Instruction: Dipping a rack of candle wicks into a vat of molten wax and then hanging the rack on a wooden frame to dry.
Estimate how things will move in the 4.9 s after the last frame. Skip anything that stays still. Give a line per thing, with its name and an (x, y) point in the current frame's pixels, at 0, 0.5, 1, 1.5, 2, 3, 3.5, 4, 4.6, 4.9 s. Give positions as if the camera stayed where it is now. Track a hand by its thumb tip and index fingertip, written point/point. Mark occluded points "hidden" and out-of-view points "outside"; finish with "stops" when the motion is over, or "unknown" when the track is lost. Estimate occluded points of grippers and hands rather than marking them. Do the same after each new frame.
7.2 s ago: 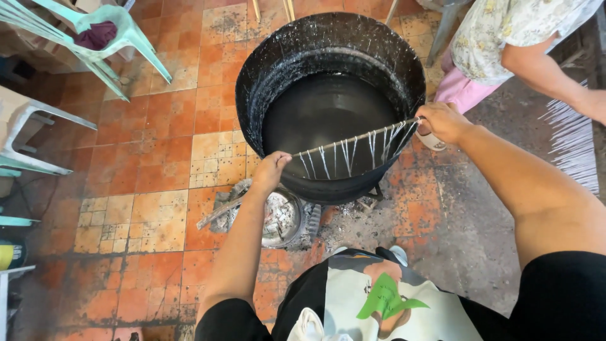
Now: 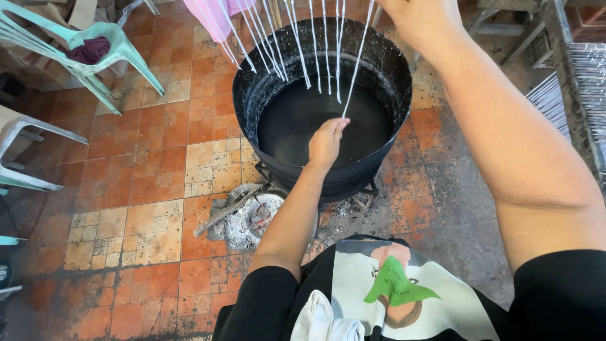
wooden rod with hanging white candle wicks: hidden (287, 20) (275, 24) (279, 12) (270, 23) (281, 25) (281, 37) (283, 41) stops
left hand: (343, 123)/(348, 122) (317, 76)/(320, 65) (330, 46)/(335, 5) (344, 52)/(347, 36) (342, 100)/(346, 86) (334, 80)/(339, 50) (335, 64)/(346, 28) (304, 60)/(299, 23) (301, 67)/(306, 31) (298, 68)/(304, 30)

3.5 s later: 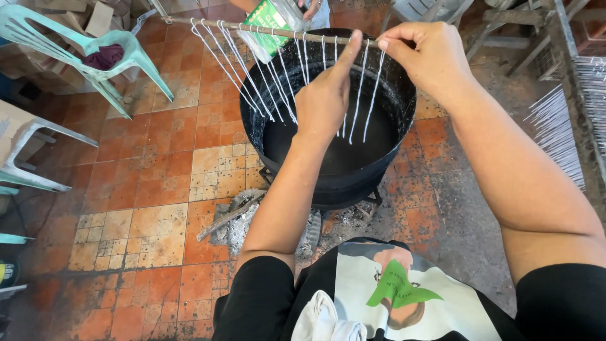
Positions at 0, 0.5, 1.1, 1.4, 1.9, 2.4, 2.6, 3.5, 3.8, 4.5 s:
wooden rod with hanging white candle wicks: (292, 47) (294, 51) (292, 55) (291, 53) (292, 47) (302, 22) (313, 25) (310, 48) (310, 48) (316, 48)
left hand: (344, 73)/(355, 39) (313, 69)/(309, 34) (311, 76)/(316, 42) (308, 77)/(314, 41) (318, 74)/(316, 62) (326, 125)/(327, 128) (319, 114)/(313, 119) (277, 57)/(276, 25) (284, 64)/(289, 30) (216, 55)/(208, 44)
right hand: (383, 41)/(378, 46) (386, 45)/(382, 49) (389, 51)/(386, 50) (388, 49)/(385, 49) (390, 44)/(386, 46) (407, 17)/(406, 19) (415, 15)/(415, 11) (409, 37)/(408, 33) (408, 38)/(408, 35) (421, 38)/(421, 34)

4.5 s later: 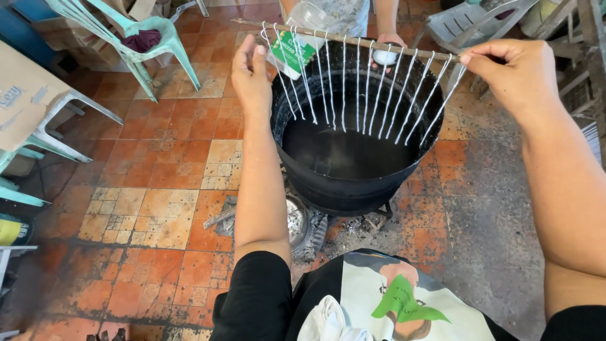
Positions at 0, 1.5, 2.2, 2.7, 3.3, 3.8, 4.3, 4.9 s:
wooden rod with hanging white candle wicks: (356, 54) (380, 58) (380, 64) (378, 73) (376, 73) (374, 73) (372, 73) (375, 50)
left hand: (258, 49)/(252, 37) (303, 116)/(309, 106) (292, 103)/(274, 80) (309, 78)/(316, 45) (297, 69)/(299, 42) (293, 73)/(294, 45) (299, 78)/(309, 60) (319, 130)/(322, 128)
right hand: (463, 56)/(463, 52) (494, 58)/(496, 53) (491, 68)/(492, 66) (486, 74)/(486, 71) (485, 75)/(485, 70) (481, 75)/(481, 71) (479, 73)/(478, 69) (496, 46)/(495, 50)

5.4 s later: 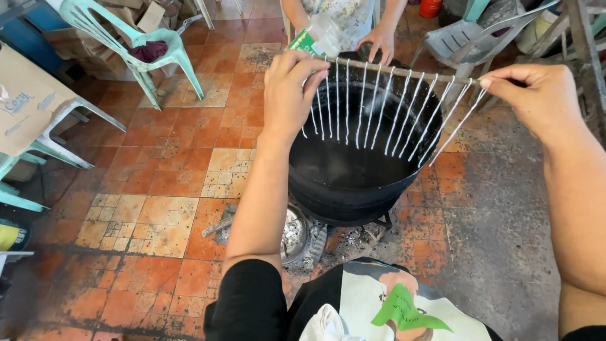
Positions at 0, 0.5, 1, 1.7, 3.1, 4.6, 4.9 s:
wooden rod with hanging white candle wicks: (375, 79) (374, 86) (372, 86) (372, 85) (375, 81) (395, 53) (414, 55)
left hand: (325, 75)/(326, 71) (341, 61)/(345, 61) (344, 73)/(346, 74) (328, 55)/(332, 48) (376, 67)/(379, 68) (370, 125)/(375, 128) (379, 136)/(381, 126)
right hand: (483, 80)/(484, 74) (478, 85)/(476, 81) (475, 83)/(476, 78) (476, 79)/(476, 76) (483, 75)/(483, 72) (520, 53)/(523, 48) (540, 65)/(543, 59)

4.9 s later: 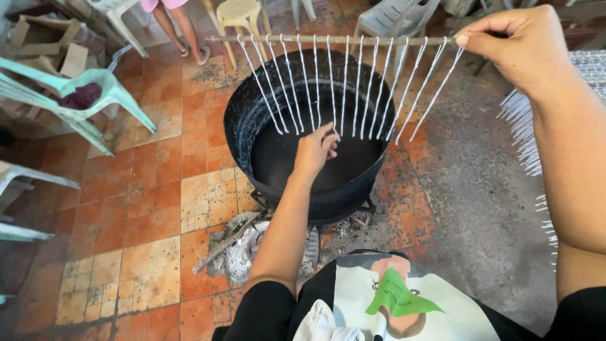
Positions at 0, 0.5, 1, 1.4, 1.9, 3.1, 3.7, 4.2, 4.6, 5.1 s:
wooden rod with hanging white candle wicks: (343, 53) (428, 71) outside outside outside outside outside outside outside outside
left hand: (334, 136)/(334, 126) (427, 71)/(436, 59) outside outside outside outside outside outside outside outside
right hand: (458, 39)/(459, 33) (563, 84)/(564, 77) outside outside outside outside outside outside outside outside

